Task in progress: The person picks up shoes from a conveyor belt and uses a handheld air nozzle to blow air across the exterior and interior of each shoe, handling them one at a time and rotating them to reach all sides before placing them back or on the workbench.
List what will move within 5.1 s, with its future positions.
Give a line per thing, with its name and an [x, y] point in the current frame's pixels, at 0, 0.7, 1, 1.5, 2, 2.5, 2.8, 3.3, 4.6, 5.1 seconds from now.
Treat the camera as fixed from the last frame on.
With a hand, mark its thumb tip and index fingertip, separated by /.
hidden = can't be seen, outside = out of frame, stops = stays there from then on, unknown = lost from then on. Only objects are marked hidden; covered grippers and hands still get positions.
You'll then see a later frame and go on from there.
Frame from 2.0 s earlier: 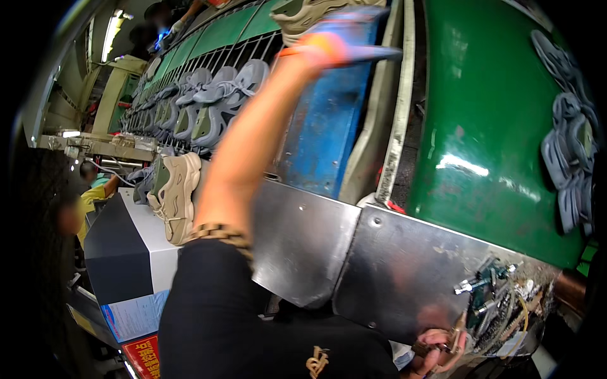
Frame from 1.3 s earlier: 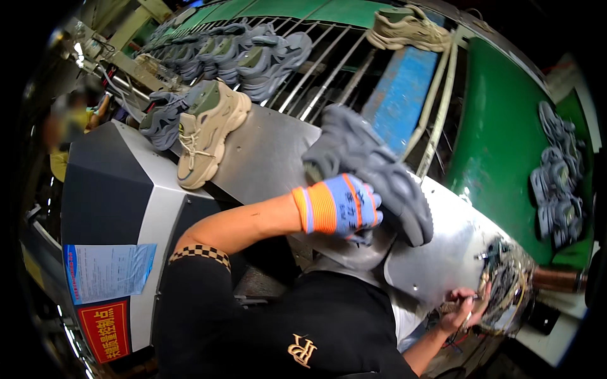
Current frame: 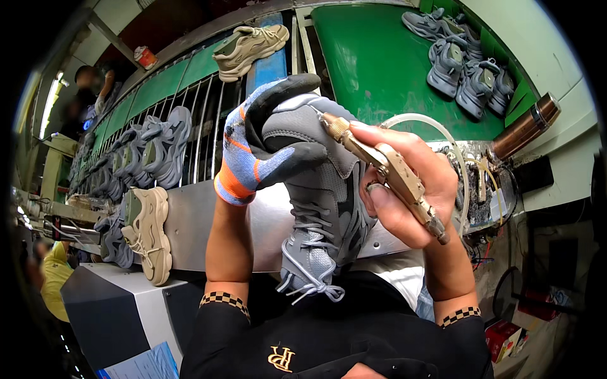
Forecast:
gray sneaker: [316, 192] [294, 175] [283, 174] [269, 186] [257, 194] [272, 214] [276, 211] [282, 206] [307, 199] [301, 203]
brass-colored air gun: [391, 172] [383, 218] [378, 232] [380, 240] [349, 218] [340, 213] [341, 216] [346, 232] [401, 250] [434, 213]
left hand: [320, 158]/[305, 76] [258, 119]/[253, 93] [237, 117]/[240, 100] [218, 137]/[226, 125] [191, 210]/[201, 197] [246, 268]/[261, 258] [263, 264]/[283, 259] [275, 256]/[300, 256] [364, 200]/[395, 227] [235, 240]/[219, 198]
right hand: [377, 192]/[361, 124] [375, 227]/[374, 190] [369, 242]/[365, 211] [373, 250]/[366, 220] [342, 221]/[336, 194] [332, 218]/[328, 194] [333, 220]/[328, 194] [339, 238]/[332, 213] [392, 254]/[397, 224] [427, 220]/[428, 195]

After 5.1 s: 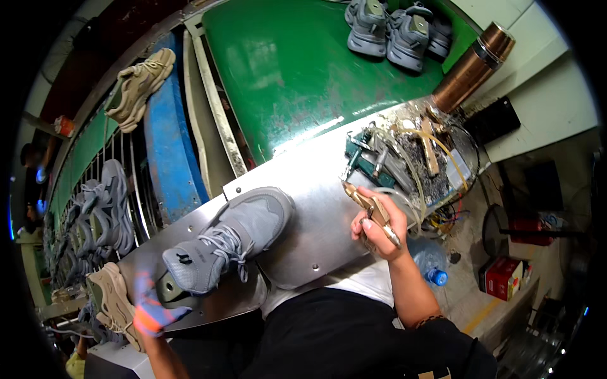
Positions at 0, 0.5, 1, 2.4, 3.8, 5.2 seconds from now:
gray sneaker: [228, 239] [324, 48] [339, 39] stops
beige sneaker: [114, 303] [114, 303] [121, 316] [174, 286] [179, 243] [201, 286]
brass-colored air gun: [373, 210] [376, 221] [381, 208] [247, 353] [283, 289] [298, 218]
left hand: [178, 300]/[150, 264] [325, 33]/[310, 33] [102, 305]/[84, 320] [151, 293]/[100, 197] [99, 189]/[113, 146] [125, 224]/[99, 232]
right hand: [365, 222]/[361, 190] [373, 232]/[368, 194] [382, 218]/[379, 180] [260, 361]/[198, 307] [279, 299]/[261, 273] [301, 216]/[280, 192]

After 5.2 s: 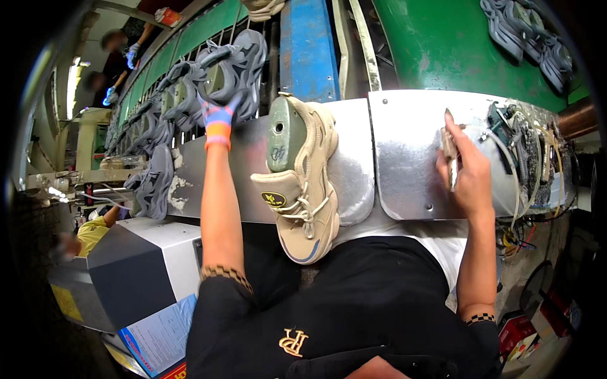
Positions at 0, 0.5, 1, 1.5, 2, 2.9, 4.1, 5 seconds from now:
beige sneaker: [302, 180] [302, 180] [315, 173] [414, 22] [482, 11] stops
beige sneaker with green tie: [264, 9] [264, 9] [264, 9] [264, 9] [229, 10] [298, 164] [335, 151] [317, 127]
gray sneaker: [234, 76] [184, 144] [192, 174] stops
brass-colored air gun: [451, 152] [466, 145] [457, 151] stops
dark green air gun: [497, 128] [497, 128] [497, 128] [497, 128] [497, 128] [484, 110] [471, 170] [418, 192]
left hand: [234, 97]/[196, 100] [164, 178]/[160, 172] [312, 208]/[255, 155] [372, 16]/[369, 20] [226, 3]/outside [369, 207]/[402, 159] [303, 139]/[290, 27] [249, 64]/[271, 27]
right hand: [449, 152]/[448, 120] [470, 164]/[471, 132] [459, 184]/[464, 162] [484, 237]/[492, 222] [541, 212]/[555, 191] [490, 132]/[488, 112] [436, 211]/[441, 94] [405, 204]/[404, 166]

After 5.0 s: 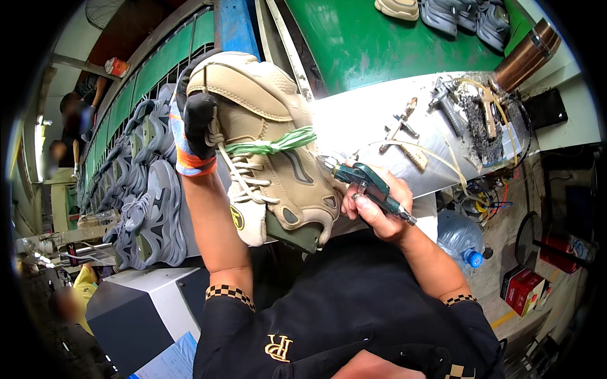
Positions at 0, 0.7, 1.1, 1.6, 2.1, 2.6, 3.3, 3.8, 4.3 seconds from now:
beige sneaker with green tie: [266, 147] [245, 177] [240, 190] [273, 202] [281, 180] [286, 177] [279, 170] [256, 140] outside
dark green air gun: [370, 185] [368, 197] [335, 190] [335, 199] [356, 200] [396, 216] [393, 214] [565, 250] [583, 221]
left hand: [194, 100]/[211, 61] [163, 141]/[189, 117] [180, 215]/[190, 196] [260, 266]/[280, 255] [272, 232]/[307, 225] [310, 201]/[364, 215] [299, 212]/[292, 181] [202, 177]/[210, 159] outside
right hand: [359, 198]/[350, 164] [361, 209]/[353, 186] [329, 198]/[323, 176] [327, 207]/[323, 178] [346, 207]/[338, 189] [381, 225]/[374, 206] [387, 224]/[392, 188] [565, 266]/[577, 233] [582, 214]/[588, 213]

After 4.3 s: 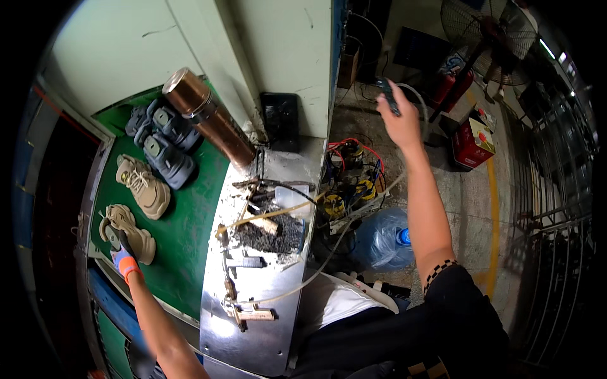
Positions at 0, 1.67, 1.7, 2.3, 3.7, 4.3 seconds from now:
beige sneaker with green tie: [128, 235] [154, 351] stops
gray sneaker: hidden outside outside outside [218, 373] outside
brass-colored air gun: hidden [281, 309] [286, 310] outside [279, 367] [252, 367]
left hand: [122, 238]/[115, 246] outside/[275, 365] [284, 376]/[276, 361] outside [159, 376]/[149, 352] outside/[144, 368]
right hand: [379, 100]/[384, 83] [295, 316]/[268, 303] [297, 318]/[271, 305] outside [283, 376]/[259, 369] outside

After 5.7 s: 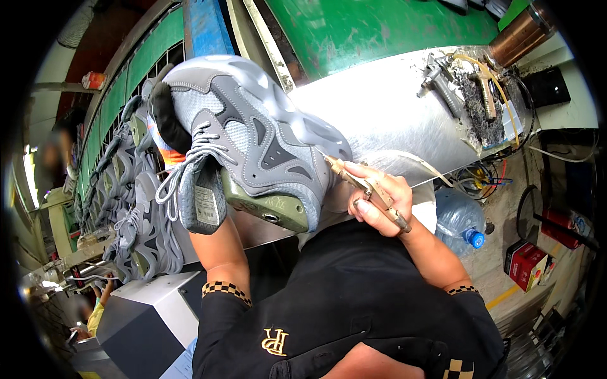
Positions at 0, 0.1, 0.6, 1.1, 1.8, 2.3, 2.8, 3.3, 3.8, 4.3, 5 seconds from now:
gray sneaker: [254, 142] [256, 145] [231, 167] [246, 191] [251, 174] [264, 173] [263, 163] [266, 148] outside stops
gray sneaker: [150, 119] [150, 119] [150, 119] [150, 119] [150, 119] [150, 119] [150, 119] [150, 119] [150, 119] [173, 133] [229, 188]
brass-colored air gun: [370, 192] [368, 193] [327, 181] [312, 173] [360, 201] [404, 195] [382, 173] [449, 143] [450, 150] [449, 145] [479, 157]
left hand: [170, 93]/[179, 72] [169, 108]/[178, 88] [176, 209]/[183, 195] [239, 251]/[267, 239] [264, 219]/[308, 211] [302, 185]/[364, 196] [349, 169]/[374, 157] [215, 187]/[206, 156] outside [155, 80]/[143, 83] [175, 218]/[110, 124]
right hand: [362, 204]/[349, 166] [360, 204]/[348, 166] [319, 187]/[305, 150] [302, 183]/[288, 153] [353, 213]/[329, 187] [385, 209]/[368, 180] [375, 190]/[368, 153] [444, 139]/[443, 111] [442, 158]/[450, 130] [442, 143]/[447, 116] [471, 158]/[483, 131]

